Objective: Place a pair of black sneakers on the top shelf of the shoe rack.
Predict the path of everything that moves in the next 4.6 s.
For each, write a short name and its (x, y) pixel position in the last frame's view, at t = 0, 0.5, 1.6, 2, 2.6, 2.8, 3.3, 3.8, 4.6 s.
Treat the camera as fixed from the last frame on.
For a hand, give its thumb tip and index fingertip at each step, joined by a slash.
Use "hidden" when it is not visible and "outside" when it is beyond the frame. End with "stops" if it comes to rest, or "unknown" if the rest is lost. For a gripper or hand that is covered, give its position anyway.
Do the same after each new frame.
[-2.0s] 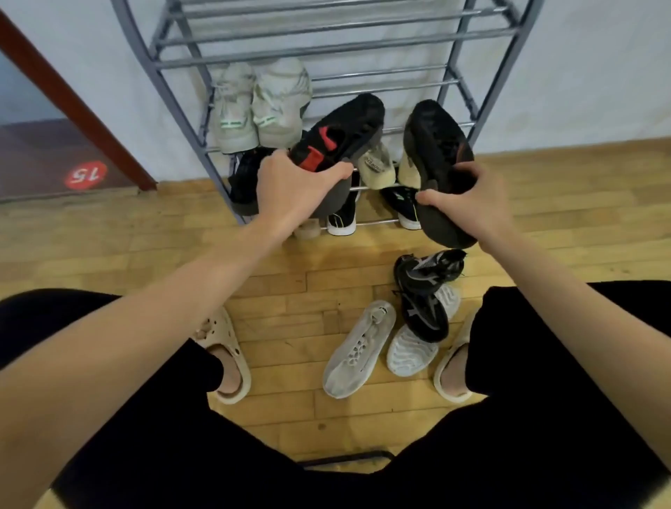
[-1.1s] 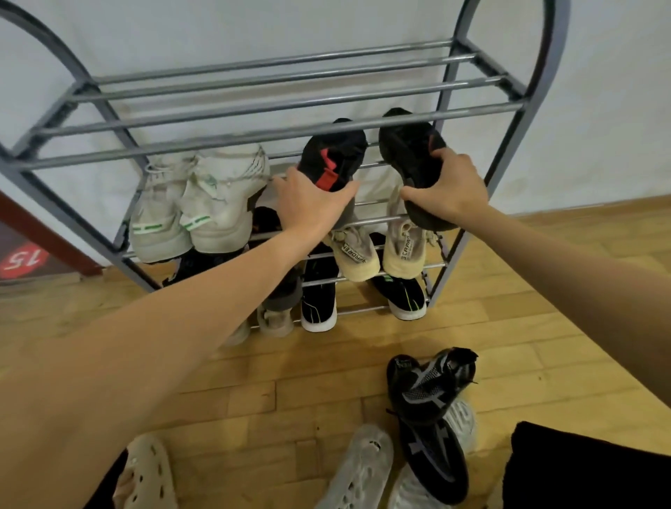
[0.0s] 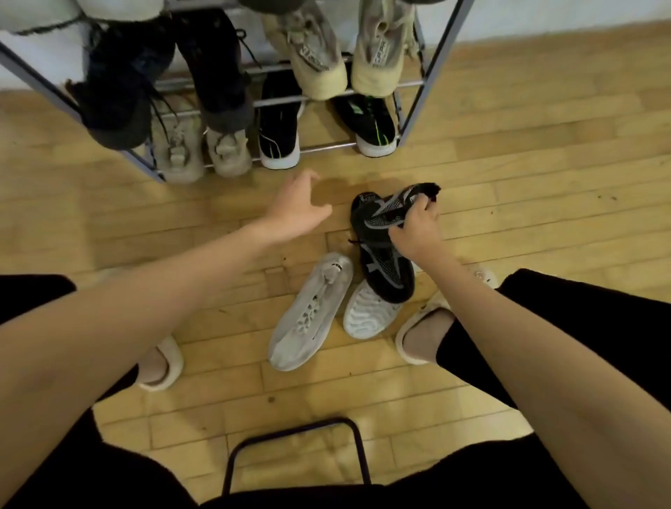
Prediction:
black sneaker with grey pattern: (404, 205) (393, 212) (439, 202) (442, 208) (422, 203) (434, 204) outside outside outside
black sneaker with grey pattern: (382, 257) (382, 257) (384, 254) (381, 243) (285, 165) (249, 162) hidden hidden hidden
left hand: (330, 203)/(318, 175) (363, 220)/(357, 217) (349, 223)/(393, 199) (353, 224)/(374, 202) (280, 189)/(299, 202) (249, 191)/(269, 207) outside unknown
right hand: (394, 226)/(421, 199) (416, 233)/(419, 183) (432, 214)/(448, 222) (435, 213)/(443, 230) (409, 205)/(424, 224) (410, 198)/(421, 218) outside unknown

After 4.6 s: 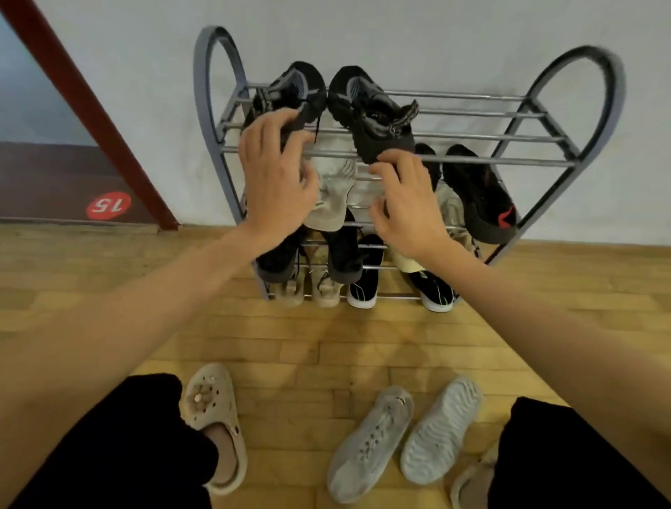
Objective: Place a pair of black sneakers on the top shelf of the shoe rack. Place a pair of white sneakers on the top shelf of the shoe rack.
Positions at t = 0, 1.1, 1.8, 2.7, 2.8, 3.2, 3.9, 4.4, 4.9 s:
white sneaker: (370, 444) (380, 433) (358, 373) (355, 383) (355, 383) (357, 371) (348, 370) (379, 370) (451, 262)
white sneaker: (440, 430) (443, 425) (426, 403) (367, 365) (375, 359) (425, 352) (435, 353) (494, 349) (644, 230)
left hand: (305, 161)/(307, 142) (394, 461)/(369, 421) (359, 403)/(365, 359) (330, 350)/(320, 344) (338, 344)/(334, 341) (397, 363)/(377, 376) (379, 373)/(361, 386) (377, 369)/(365, 357) (424, 272)/(421, 263)
right hand: (381, 199)/(377, 173) (434, 410)/(469, 396) (426, 386)/(477, 377) (399, 362)/(409, 370) (406, 360)/(415, 364) (450, 357)/(458, 365) (430, 381)/(460, 370) (497, 367)/(520, 366) (629, 286)/outside

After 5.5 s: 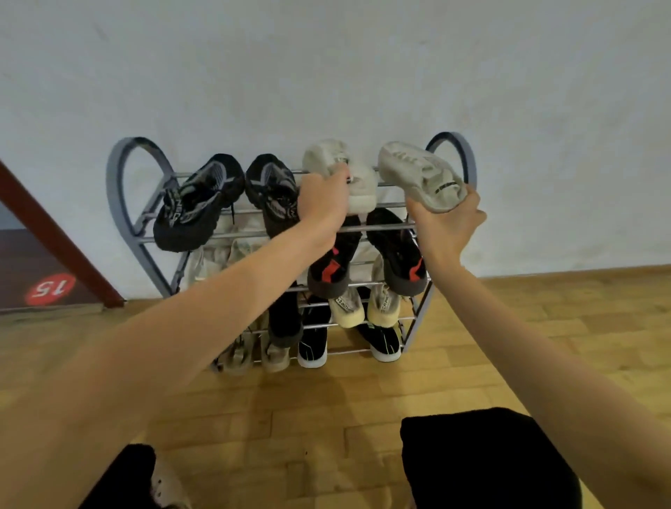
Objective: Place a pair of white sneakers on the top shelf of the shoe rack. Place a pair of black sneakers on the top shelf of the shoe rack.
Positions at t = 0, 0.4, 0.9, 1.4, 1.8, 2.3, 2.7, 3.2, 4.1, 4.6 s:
black sneaker with grey pattern: (273, 192) (273, 192) (273, 192) (273, 192) (273, 192) (273, 192) (273, 193) (300, 182) (190, 162) (183, 190)
black sneaker with grey pattern: (199, 202) (199, 202) (199, 202) (199, 202) (199, 202) (199, 202) (198, 196) (204, 192) (140, 183) (140, 183)
white sneaker: (342, 176) (358, 188) (357, 190) (363, 186) (370, 185) stops
left hand: (344, 164)/(344, 178) (364, 187)/(364, 195) (388, 221)/(367, 179) (376, 227)/(374, 208) (387, 225)/(385, 206) (261, 213)/(262, 192) (198, 246)/(178, 194) (233, 237)/(227, 209) (106, 201)/(111, 193) (103, 205)/(107, 192)
right hand: (413, 196)/(455, 185) (401, 198)/(440, 201) (401, 211)/(423, 188) (417, 211)/(423, 198) (414, 216)/(425, 195) (326, 241)/(338, 197) (274, 244)/(282, 205) (295, 217)/(315, 197) (162, 188)/(194, 166) (163, 216)/(177, 184)

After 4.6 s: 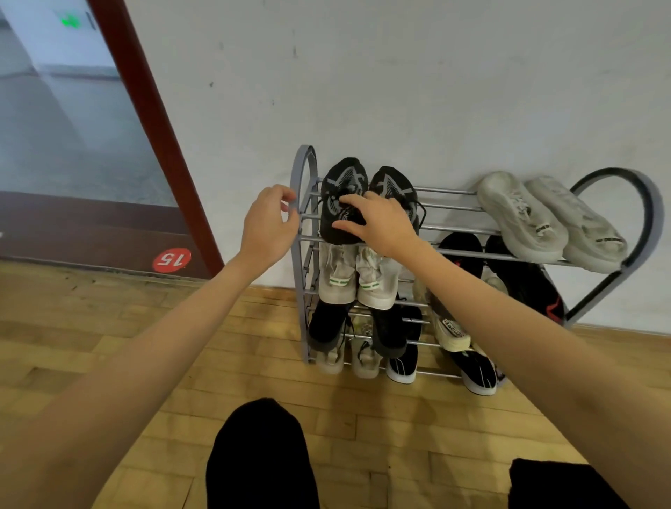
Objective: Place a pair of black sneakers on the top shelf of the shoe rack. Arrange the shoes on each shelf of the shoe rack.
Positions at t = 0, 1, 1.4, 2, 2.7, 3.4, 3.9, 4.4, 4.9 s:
black sneaker with red tabs: (461, 255) (461, 255) (461, 255) (461, 255) (470, 282) (486, 276) (494, 279) (491, 298) (491, 298)
black sneaker with red tabs: (527, 283) (527, 283) (527, 283) (527, 283) (531, 282) (536, 284) (537, 281) (536, 305) (536, 305)
black sneaker with grey pattern: (396, 197) (388, 201) (385, 212) (385, 212) (385, 212) (385, 212) (385, 212) hidden hidden
cream sneaker with printed insole: (448, 327) (448, 327) (448, 327) (448, 327) (448, 327) (448, 327) (448, 327) (448, 327) (445, 311)
cream sneaker with printed insole: (495, 285) (495, 285) (495, 285) (495, 285) (495, 285) (495, 285) (495, 285) (495, 285) (525, 352)
left hand: (292, 205)/(294, 194) (344, 237)/(339, 201) (331, 255)/(325, 224) (426, 311)/(429, 285) (467, 317)/(460, 286) (502, 311)/(490, 295) (504, 320)/(501, 292) (458, 351)/(453, 324) (467, 349)/(459, 325)
right hand: (336, 221)/(345, 192) (368, 237)/(385, 211) (396, 260)/(405, 238) (511, 317)/(511, 293) (533, 323)/(539, 309) (532, 321)/(529, 295) (533, 324)/(530, 296) (498, 366)/(511, 339) (480, 344)/(501, 327)

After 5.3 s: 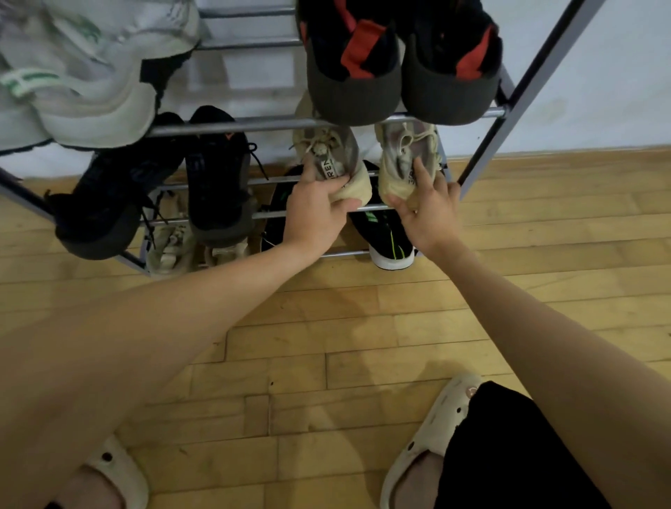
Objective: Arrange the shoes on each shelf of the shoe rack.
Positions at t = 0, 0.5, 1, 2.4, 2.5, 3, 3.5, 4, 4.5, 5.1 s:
cream sneaker with printed insole: (332, 155) (347, 158) (353, 154) stops
black sneaker with green stripes: (277, 210) (277, 210) (277, 210) (324, 209) (331, 215) (342, 225) (339, 209) stops
black sneaker with grey sole: (219, 176) (219, 176) (219, 176) (219, 176) (219, 176) (219, 176) (219, 176) (225, 185) (201, 184) (194, 180)
left hand: (359, 201)/(351, 170) (362, 196)/(359, 169) (341, 244)/(346, 218) (335, 243)/(322, 240) (342, 241)/(328, 239) (356, 248)/(346, 257) (215, 292)/(220, 293) (64, 223)/(95, 239) (84, 209)/(110, 214) (101, 206)/(133, 222)
right hand: (391, 191)/(422, 157) (407, 193)/(421, 158) (399, 264)/(399, 236) (392, 245)/(395, 252) (393, 247)/(394, 251) (393, 244)/(391, 261) (298, 251)/(304, 265) (226, 210)/(254, 217) (186, 212)/(195, 225) (168, 205)/(187, 220)

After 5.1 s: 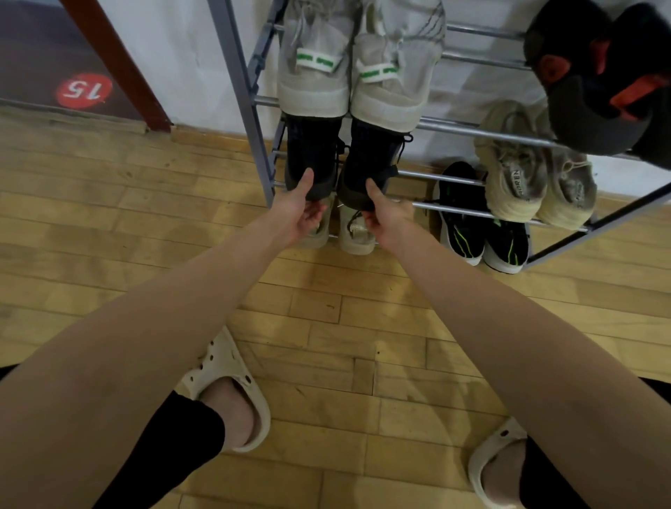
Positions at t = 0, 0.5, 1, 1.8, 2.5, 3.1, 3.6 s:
beige lace-up sneaker: (319, 226) (319, 226) (312, 222) (375, 247) (372, 243) (370, 239) (364, 224)
beige lace-up sneaker: (356, 231) (356, 231) (356, 227) (426, 240) (321, 247) (312, 232) (316, 221)
left hand: (315, 171)/(318, 188) (283, 215)/(285, 222) (307, 227)/(302, 236) (371, 266)/(370, 277) (323, 263)/(319, 272) (305, 256)/(303, 243) (310, 234)/(306, 224)
right hand: (364, 181)/(375, 198) (368, 222)/(372, 232) (356, 229)/(368, 238) (440, 267)/(434, 263) (340, 262)/(337, 274) (349, 281)/(389, 250) (348, 234)/(384, 210)

